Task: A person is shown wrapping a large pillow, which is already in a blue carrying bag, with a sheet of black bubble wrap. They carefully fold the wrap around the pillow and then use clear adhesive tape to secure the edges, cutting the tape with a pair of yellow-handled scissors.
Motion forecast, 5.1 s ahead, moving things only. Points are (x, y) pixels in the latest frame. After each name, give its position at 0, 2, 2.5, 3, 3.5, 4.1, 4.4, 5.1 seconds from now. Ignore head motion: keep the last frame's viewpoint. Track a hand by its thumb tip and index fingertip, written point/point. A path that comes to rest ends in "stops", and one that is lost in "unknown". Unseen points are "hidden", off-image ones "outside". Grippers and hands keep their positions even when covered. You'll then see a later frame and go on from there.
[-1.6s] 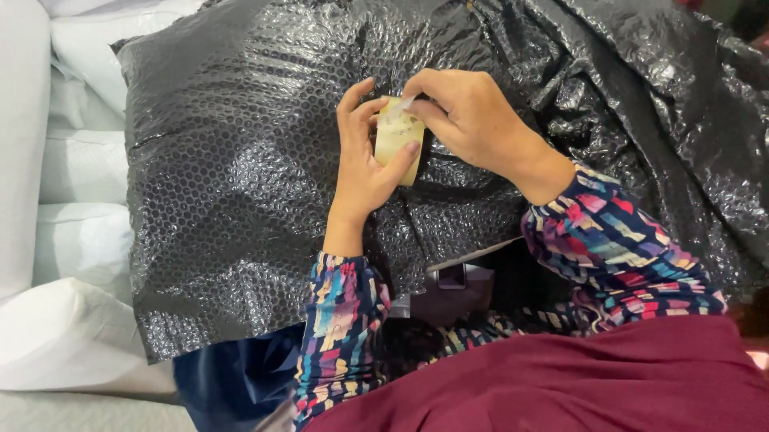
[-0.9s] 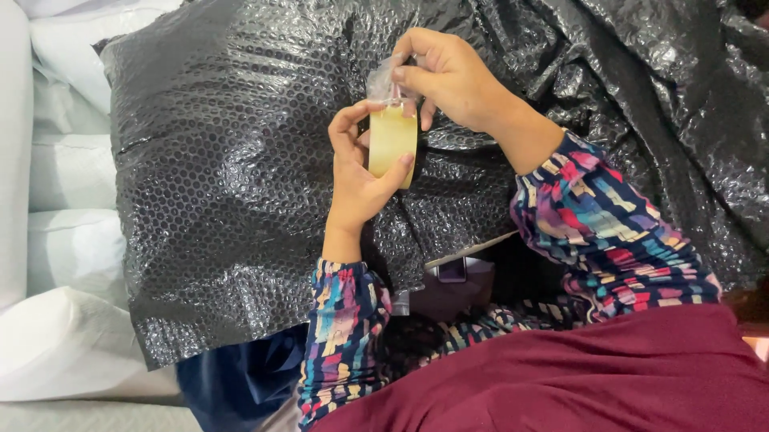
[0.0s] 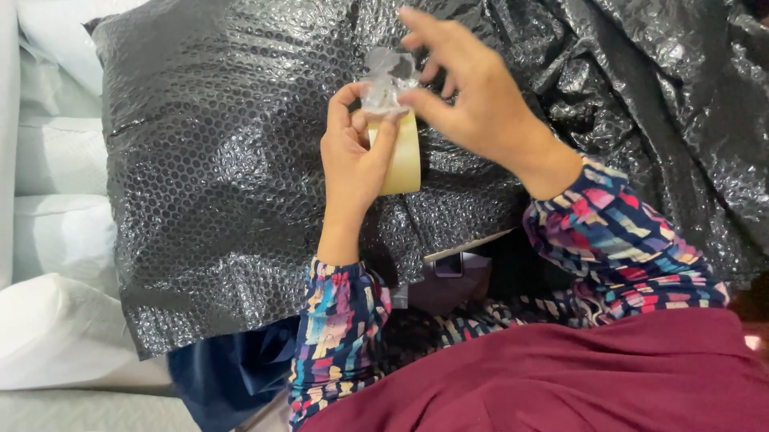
roll of clear adhesive tape: (398, 154) (407, 164) (407, 165) (411, 164) (408, 162) (427, 156) (422, 157) (419, 159)
crumpled wad of clear tape: (389, 80) (561, 14) (567, 31) stops
left hand: (394, 117)/(373, 93) (400, 132)/(387, 111) (403, 129)/(404, 123) (399, 131)/(368, 115) (397, 130)/(366, 129) (425, 125)/(426, 109) (419, 125)/(416, 97) (427, 141)/(417, 107)
right hand: (405, 96)/(403, 14) (594, 10)/(584, 5) (571, 65)/(576, 46) (538, 158)/(542, 151) (561, 166)/(556, 161) (550, 141)/(544, 130) (537, 159)/(543, 120) (612, 71)/(619, 58)

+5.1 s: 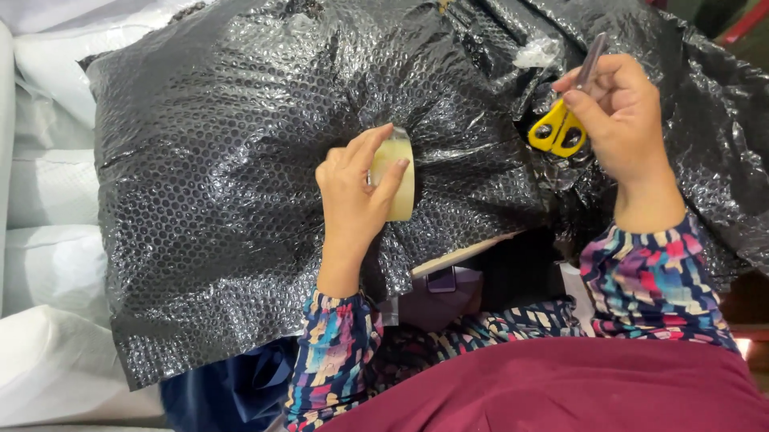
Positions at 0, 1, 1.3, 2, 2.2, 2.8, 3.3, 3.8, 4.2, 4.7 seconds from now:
roll of clear adhesive tape: (395, 178) (391, 181) (390, 180) (397, 197) (396, 197) (403, 202) (404, 205) stops
yellow-handled scissors: (570, 106) (444, 229) (436, 230) (460, 204) (459, 196) (463, 194) (477, 187) (461, 181) stops
left hand: (402, 160)/(392, 129) (400, 165)/(387, 127) (397, 163)/(382, 124) (393, 164)/(375, 184) (390, 167)/(359, 192) (401, 178)/(401, 154) (407, 187)/(411, 163) (407, 188)/(410, 161) (409, 190)/(414, 165) (409, 191)/(414, 166)
right hand: (568, 91)/(573, 79) (441, 240)/(439, 220) (439, 225)/(435, 214) (455, 207)/(440, 195) (458, 202)/(438, 186) (470, 224)/(451, 195) (497, 221)/(470, 178) (482, 211)/(454, 173) (483, 199)/(453, 171) (478, 207)/(451, 173)

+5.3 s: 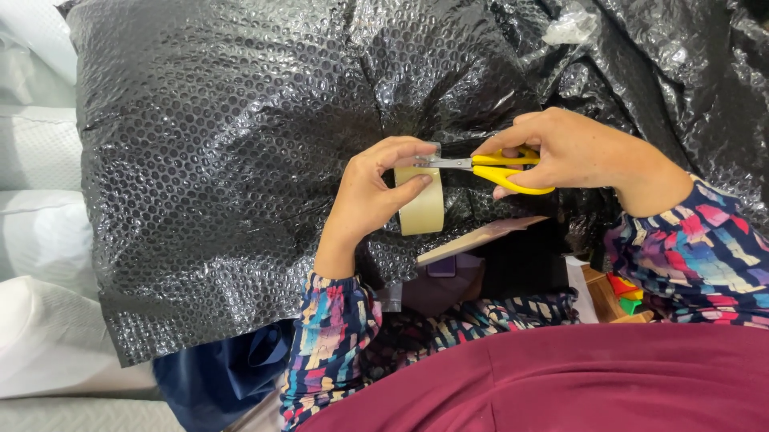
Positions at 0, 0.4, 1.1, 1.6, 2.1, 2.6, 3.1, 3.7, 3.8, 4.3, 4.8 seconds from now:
roll of clear adhesive tape: (419, 197) (420, 198) (425, 202) (471, 161) (602, 75) (565, 65) (550, 75) (546, 82) (546, 83) (537, 79) (537, 79)
yellow-handled scissors: (481, 166) (480, 164) (488, 170) (571, 103) (563, 119) (557, 132) stops
crumpled wad of clear tape: (570, 28) (570, 28) (570, 28) (570, 28) (571, 25) (573, 23) outside (561, 27) (560, 26) (553, 34) (532, 38)
short strip of clear tape: hidden (426, 149) (431, 124) (467, 73) outside outside outside outside outside outside (584, 10)
left hand: (429, 176)/(437, 150) (423, 172)/(437, 147) (425, 176)/(433, 123) (474, 130)/(472, 64) (619, 22)/outside (562, 21)/outside (546, 34)/outside (543, 39)/outside (540, 37)/outside (570, 37)/outside (567, 55)/(592, 9)
right hand: (498, 194)/(474, 162) (499, 189)/(474, 160) (509, 201)/(480, 163) (557, 129)/(571, 104) (545, 124)/(540, 120) (566, 49)/(570, 31) outside (587, 57)/(575, 43) (584, 59)/(573, 44) (588, 50)/(584, 20) (580, 19)/outside

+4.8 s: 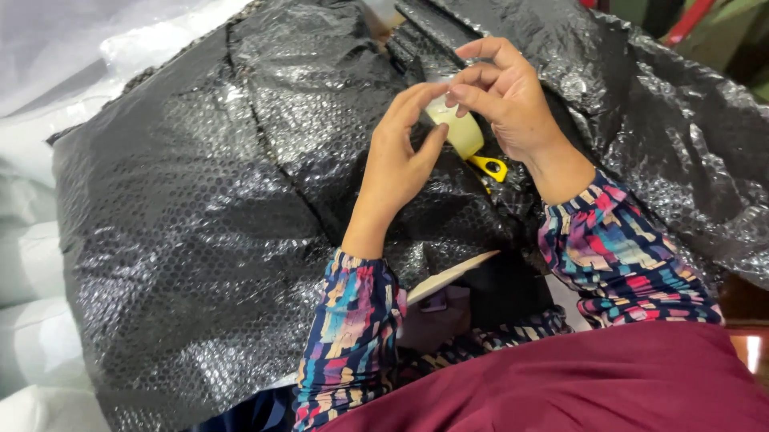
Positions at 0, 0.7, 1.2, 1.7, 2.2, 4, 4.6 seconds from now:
short strip of clear tape: (449, 84) (312, 160) (299, 215) (291, 220) (292, 213) (183, 123) (209, 86)
black bubble wrap sheet around pillow: (270, 210) (274, 210) (268, 218) (269, 221) (275, 219) (258, 222) (260, 220)
left hand: (443, 125)/(450, 86) (269, 160)/(231, 162) (240, 172)/(233, 171) (209, 165)/(219, 168) (259, 171)/(257, 151) (330, 187)/(276, 150) (257, 172)/(258, 148)
right hand: (452, 89)/(460, 55) (315, 138)/(300, 131) (293, 196)/(272, 149) (284, 205)/(265, 164) (292, 197)/(274, 166) (193, 117)/(185, 98) (225, 81)/(212, 85)

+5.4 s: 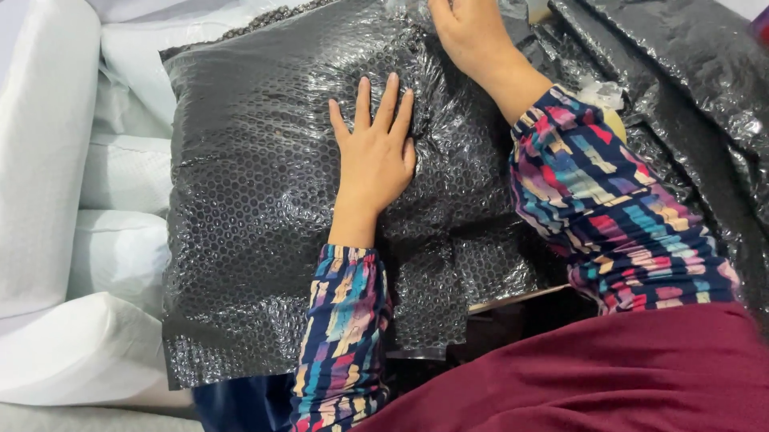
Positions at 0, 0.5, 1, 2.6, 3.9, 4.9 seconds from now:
short strip of clear tape: hidden hidden (390, 34) hidden (397, 41) (420, 42)
black bubble wrap sheet around pillow: (354, 186) (354, 189) (349, 190) (349, 191) (352, 191) (379, 194)

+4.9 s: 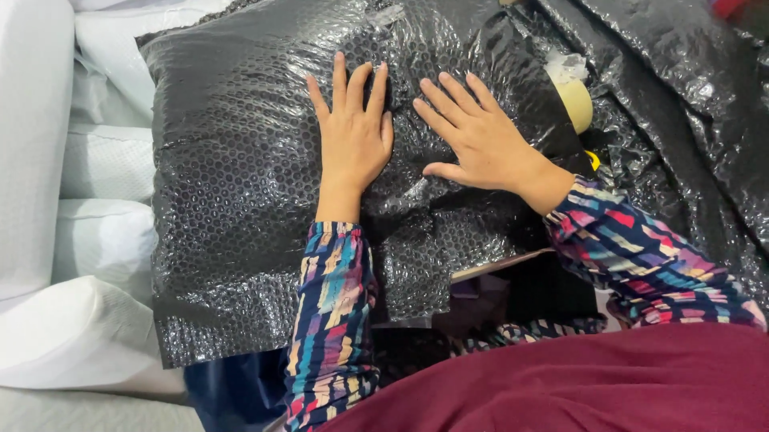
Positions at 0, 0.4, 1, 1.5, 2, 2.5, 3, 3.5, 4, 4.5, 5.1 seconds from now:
black bubble wrap sheet around pillow: (354, 168) (365, 165) (372, 176) (376, 176) (376, 176) (374, 177) (374, 174) (374, 175) (375, 175) (376, 174) (378, 169)
left hand: (386, 109)/(386, 66) (413, 192)/(389, 149) (441, 223)/(420, 178) (427, 263)/(415, 219) (435, 260)/(427, 217) (461, 255)/(423, 216) (465, 255)/(423, 213) (406, 227)/(382, 200) (409, 231)/(382, 201) (411, 216)/(399, 192) (449, 204)/(451, 183)
right hand: (424, 172)/(415, 101) (422, 168)/(416, 99) (452, 238)/(437, 198) (447, 234)/(428, 207) (440, 249)/(438, 235) (445, 240)/(434, 228) (428, 219)/(418, 195) (425, 218)/(417, 190) (409, 233)/(405, 199) (419, 232)/(409, 200) (435, 226)/(439, 207)

